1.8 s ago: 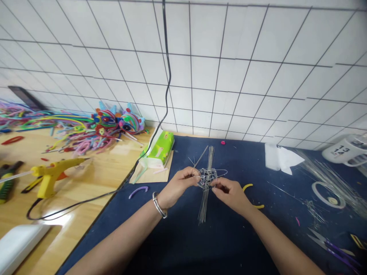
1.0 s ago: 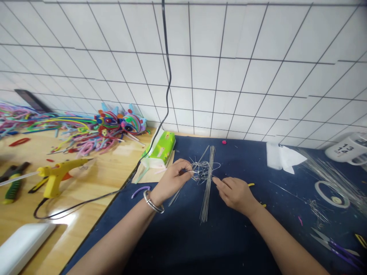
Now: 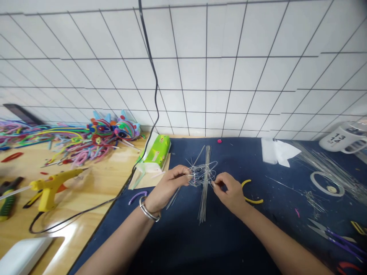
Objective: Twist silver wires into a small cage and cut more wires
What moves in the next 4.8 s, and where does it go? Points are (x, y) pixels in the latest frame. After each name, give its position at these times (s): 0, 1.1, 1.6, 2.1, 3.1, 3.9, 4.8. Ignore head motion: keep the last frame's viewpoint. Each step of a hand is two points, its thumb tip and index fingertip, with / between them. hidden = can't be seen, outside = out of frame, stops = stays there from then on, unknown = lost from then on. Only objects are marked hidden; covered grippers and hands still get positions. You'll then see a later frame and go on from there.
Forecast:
small silver wire cage: (202, 175) (205, 177) (207, 178) (209, 178) (207, 179) (205, 181) (204, 189)
left hand: (191, 176)/(191, 179) (198, 179)/(198, 180) (199, 180)/(200, 182) (202, 182)/(200, 186) (201, 181)/(200, 185) (198, 180)/(196, 183) (195, 187)/(194, 189)
right hand: (218, 184)/(217, 185) (214, 184)/(215, 186) (211, 185)/(215, 186) (215, 183)/(215, 180) (216, 183)/(214, 180) (217, 182)/(215, 179) (221, 194)/(211, 180)

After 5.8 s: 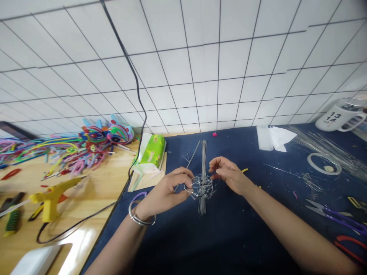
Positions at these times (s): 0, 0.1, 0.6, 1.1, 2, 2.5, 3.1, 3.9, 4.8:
small silver wire cage: (202, 187) (203, 187) (204, 187) (203, 184) (209, 177) (209, 183) (209, 185) (205, 188) (200, 179)
left hand: (190, 190)/(194, 192) (192, 191)/(194, 192) (192, 190)/(196, 191) (189, 188)/(192, 187) (196, 179)/(199, 180) (195, 186)/(200, 185) (195, 188)/(200, 187) (188, 189)/(195, 193) (187, 178)/(191, 176)
right hand: (217, 171)/(212, 165) (218, 171)/(211, 163) (220, 165)/(212, 159) (220, 163)/(218, 168) (218, 166)/(211, 173) (219, 165)/(209, 182) (220, 168)/(207, 181) (216, 169)/(211, 169) (217, 176)/(207, 170)

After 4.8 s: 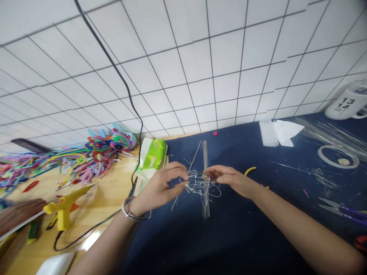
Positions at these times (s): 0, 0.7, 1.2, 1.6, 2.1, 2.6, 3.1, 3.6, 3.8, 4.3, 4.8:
small silver wire cage: (199, 183) (204, 181) (206, 181) (203, 176) (200, 172) (202, 174) (209, 181) (211, 180) (211, 177) stops
left hand: (185, 183)/(189, 181) (192, 179)/(196, 179) (194, 177)/(198, 177) (192, 176)/(194, 176) (188, 173)/(188, 172) (189, 173)/(190, 172) (198, 179)/(201, 180) (204, 182)/(208, 174) (203, 180)/(201, 162) (209, 187)/(211, 174) (210, 188)/(212, 177)
right hand: (217, 179)/(206, 174) (212, 197)/(204, 169) (210, 197)/(206, 169) (213, 187)/(209, 165) (217, 181)/(215, 169) (221, 179)/(220, 179) (205, 197)/(209, 162) (210, 187)/(210, 176) (211, 184)/(208, 173) (212, 180)/(213, 171) (212, 183)/(214, 177)

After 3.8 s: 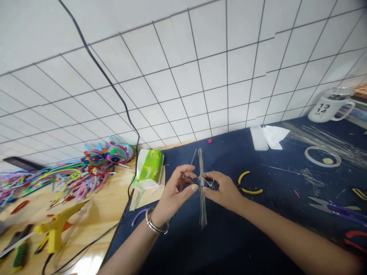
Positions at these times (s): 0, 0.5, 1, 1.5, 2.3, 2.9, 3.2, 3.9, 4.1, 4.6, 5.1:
small silver wire cage: (204, 183) (206, 180) (205, 182) (212, 178) (206, 183) (200, 180) (200, 181) (211, 191) (210, 190) (208, 189) (206, 185)
left hand: (196, 186)/(194, 169) (203, 193)/(205, 180) (204, 194)/(207, 183) (198, 192)/(201, 187) unknown
right hand: (205, 189)/(202, 180) (207, 186)/(207, 178) (206, 189)/(208, 183) (207, 180)/(208, 177) (210, 193)/(207, 182) (209, 182)/(205, 175) (210, 181)/(206, 176) (214, 172)/(214, 169) (217, 168)/(218, 171) (216, 174)/(218, 172) unknown

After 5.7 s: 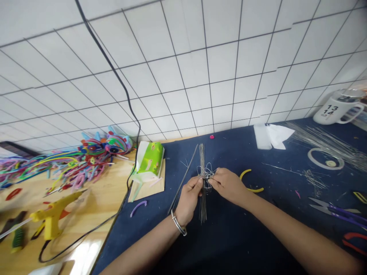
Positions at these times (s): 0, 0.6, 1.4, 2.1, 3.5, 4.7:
small silver wire cage: (206, 177) (207, 177) (206, 177) (207, 175) (208, 179) (225, 155)
left hand: (204, 180)/(208, 182) (205, 186)/(210, 178) (202, 183)/(200, 170) (201, 185)/(204, 175) (205, 181)/(205, 176) (215, 157)/(215, 155)
right hand: (211, 179)/(215, 185) (215, 182)/(213, 181) (214, 179)/(210, 177) (213, 179)/(211, 179) (214, 174)/(215, 175) (231, 163)/(228, 152)

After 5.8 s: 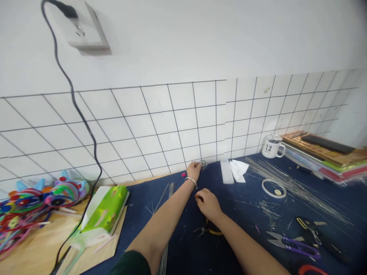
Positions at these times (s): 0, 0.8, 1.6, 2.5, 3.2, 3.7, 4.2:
thin bunch of straight silver wires: (159, 202) (159, 202) (159, 202) (159, 202) (159, 202) (135, 237) (119, 232)
left hand: (201, 164)/(200, 162) (201, 167)/(199, 164) (200, 163)/(199, 161) (194, 168)/(193, 162) (137, 232)/(134, 236) (137, 239)/(136, 241) (122, 238)/(125, 240)
right hand: (200, 198)/(196, 198) (199, 200)/(196, 200) (198, 201)/(195, 200) (198, 201)/(195, 201) (178, 226)/(179, 228) (172, 234)/(172, 234) (174, 232)/(172, 231)

